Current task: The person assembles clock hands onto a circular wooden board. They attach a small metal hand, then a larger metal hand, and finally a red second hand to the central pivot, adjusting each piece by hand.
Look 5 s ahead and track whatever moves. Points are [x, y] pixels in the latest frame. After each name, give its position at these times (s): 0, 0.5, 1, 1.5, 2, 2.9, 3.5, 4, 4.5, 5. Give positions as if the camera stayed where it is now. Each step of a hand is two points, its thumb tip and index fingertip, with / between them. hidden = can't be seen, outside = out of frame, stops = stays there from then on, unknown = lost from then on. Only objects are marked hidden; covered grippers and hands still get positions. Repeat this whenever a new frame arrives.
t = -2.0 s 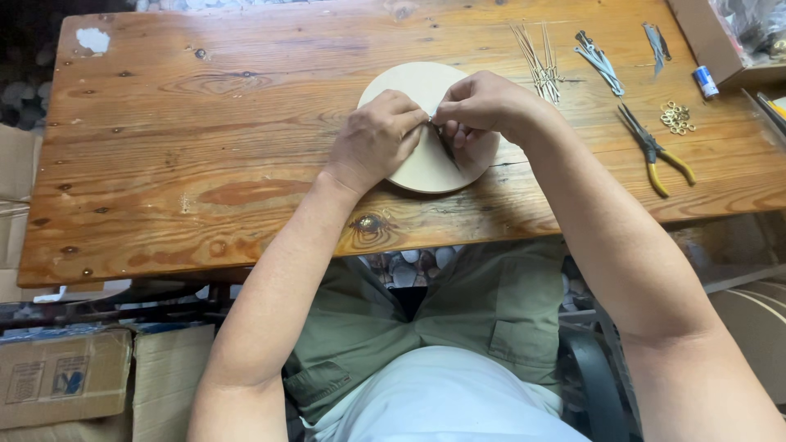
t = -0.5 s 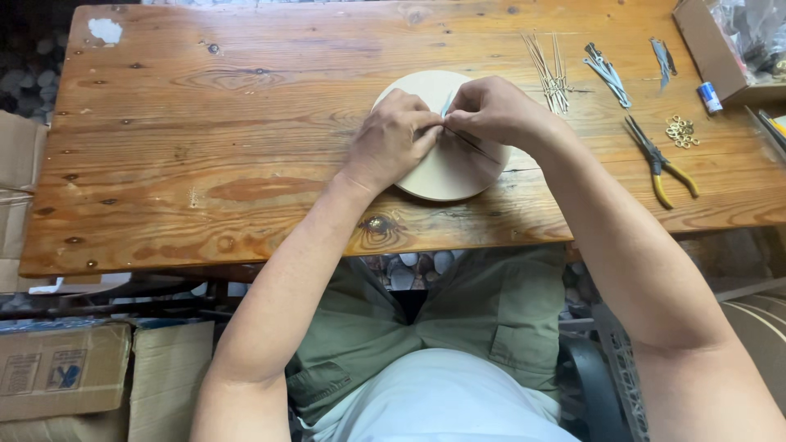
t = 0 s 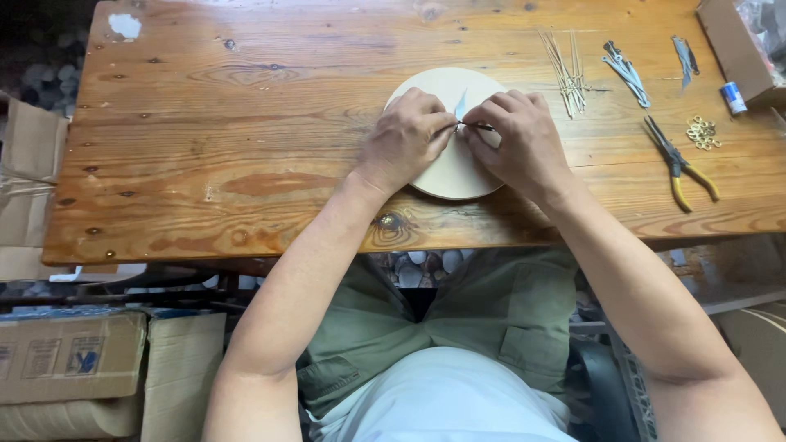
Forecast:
round wooden clock board: [454, 133] [454, 133] [456, 132] [452, 134] [452, 163] stops
long black clock hand: [481, 126] [481, 128] [492, 132] [513, 114] [502, 129] [493, 150] [484, 152] stops
left hand: [450, 131]/[454, 127] [456, 123]/[453, 126] [456, 126]/[457, 121] [413, 101]/[398, 90] [399, 118]/[388, 121] [440, 177]/[434, 170] [442, 158]/[445, 153] [447, 155]/[449, 151] stops
right hand: [470, 135]/[468, 123] [469, 128]/[466, 124] [471, 128]/[474, 121] [494, 109]/[499, 100] [482, 128]/[484, 119] [474, 156]/[472, 144] [464, 157]/[466, 149] stops

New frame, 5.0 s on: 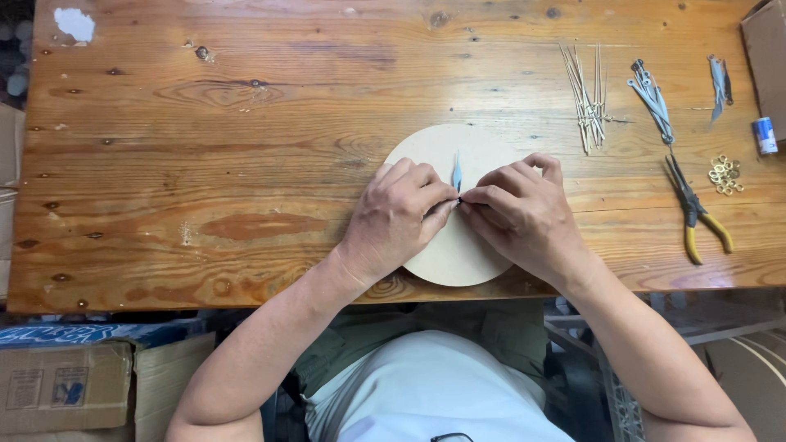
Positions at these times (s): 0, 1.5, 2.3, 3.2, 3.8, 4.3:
left hand: [450, 202]/[451, 201] [444, 220]/[448, 212] stops
right hand: [469, 206]/[468, 200] [462, 197]/[469, 200] stops

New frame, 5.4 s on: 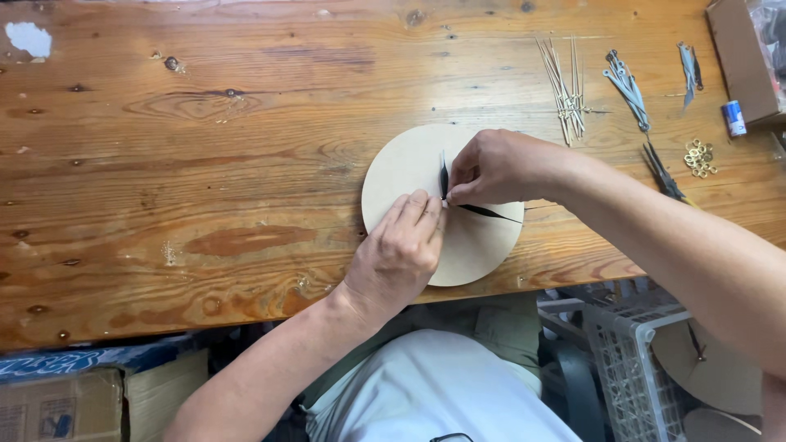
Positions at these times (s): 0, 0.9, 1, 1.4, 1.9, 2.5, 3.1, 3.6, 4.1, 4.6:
long black clock hand: [483, 211] [483, 211] [483, 211] [482, 212] [481, 212] [470, 207] [473, 214] [473, 214] [477, 192] [466, 181]
left hand: [429, 228]/[441, 210] [429, 227]/[440, 210] [429, 226]/[441, 209] [428, 227]/[440, 210] [429, 226]/[439, 212] [433, 215]/[437, 204] [445, 216]/[438, 194] [441, 211]/[441, 192] [437, 212]/[440, 188] [444, 213]/[449, 185]
right hand: [445, 197]/[453, 199] [442, 195]/[453, 200] [442, 195]/[454, 200] [441, 194]/[455, 200] [441, 195]/[455, 202] [467, 214]/[471, 201] [470, 222]/[472, 204] [472, 219]/[472, 203] [486, 198]/[485, 183] [480, 179]/[489, 154]

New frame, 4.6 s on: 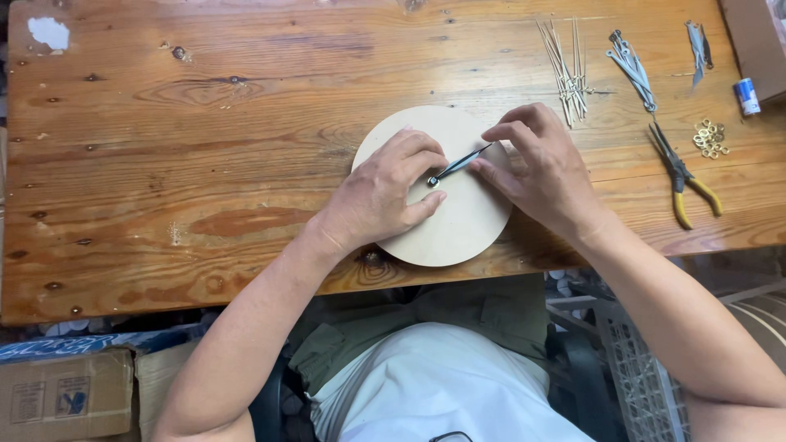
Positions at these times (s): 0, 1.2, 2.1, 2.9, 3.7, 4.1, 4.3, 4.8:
round wooden clock board: [432, 185] [428, 197] [419, 202] [415, 195] stops
long black clock hand: [463, 162] [458, 172] [458, 172] [455, 182] stops
left hand: [442, 195]/[446, 166] [362, 257]/[347, 138] [357, 261]/[353, 183] [441, 201]/[439, 172] [442, 191]/[438, 184] stops
right hand: [478, 161]/[487, 135] [532, 179]/[514, 168] [497, 215]/[503, 190] [477, 192]/[477, 169] [476, 180]/[477, 171] stops

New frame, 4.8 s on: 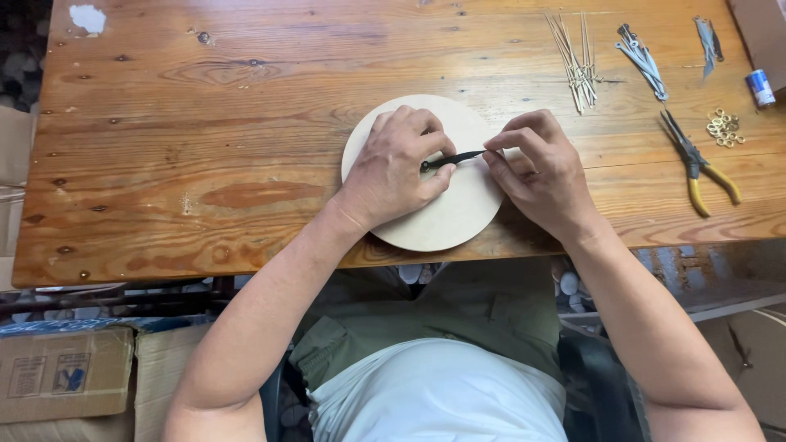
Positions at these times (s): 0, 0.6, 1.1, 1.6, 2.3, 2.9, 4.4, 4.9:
left hand: [450, 168]/[446, 160] [451, 164]/[447, 161] [450, 164]/[448, 161] [441, 174]/[444, 156] [380, 237]/[337, 108] [362, 213]/[326, 98] [361, 215]/[324, 95] [362, 215]/[324, 92]
right hand: [487, 151]/[490, 143] [488, 146]/[490, 139] [490, 149]/[492, 143] [489, 160]/[490, 150] [520, 136]/[513, 109] [531, 149]/[530, 124] [525, 164]/[523, 133] [527, 165]/[525, 133]

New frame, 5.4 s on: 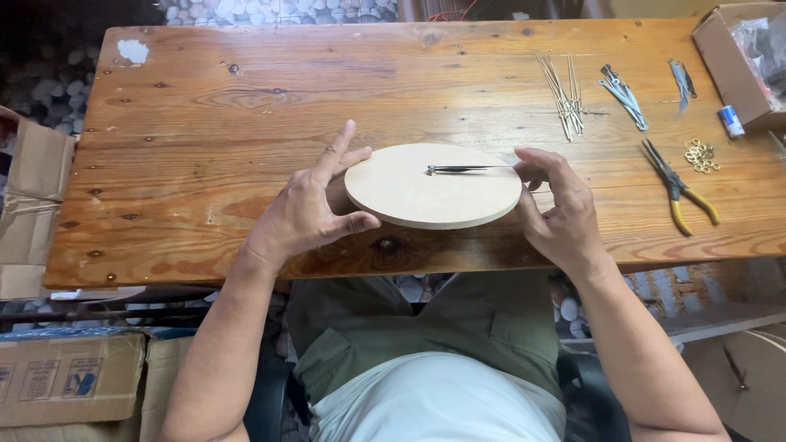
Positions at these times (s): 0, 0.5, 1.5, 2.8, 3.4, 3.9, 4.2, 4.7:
long black clock hand: [467, 167] [467, 167] [463, 185] [459, 185] [455, 186] [456, 184] [463, 184] [463, 184]
left hand: [377, 223]/[348, 119] [390, 249]/[367, 144] [431, 188]/[429, 188] [431, 188]/[429, 186] [430, 189]/[429, 187] [429, 189]/[430, 186] [425, 185]/[423, 176] [400, 255]/[363, 154]
right hand: [523, 185]/[520, 154] [523, 190]/[519, 154] [460, 191]/[459, 183] [441, 191]/[442, 184] [441, 191]/[441, 185] [441, 190]/[439, 183] [461, 171]/[456, 155] [521, 175]/[507, 166]

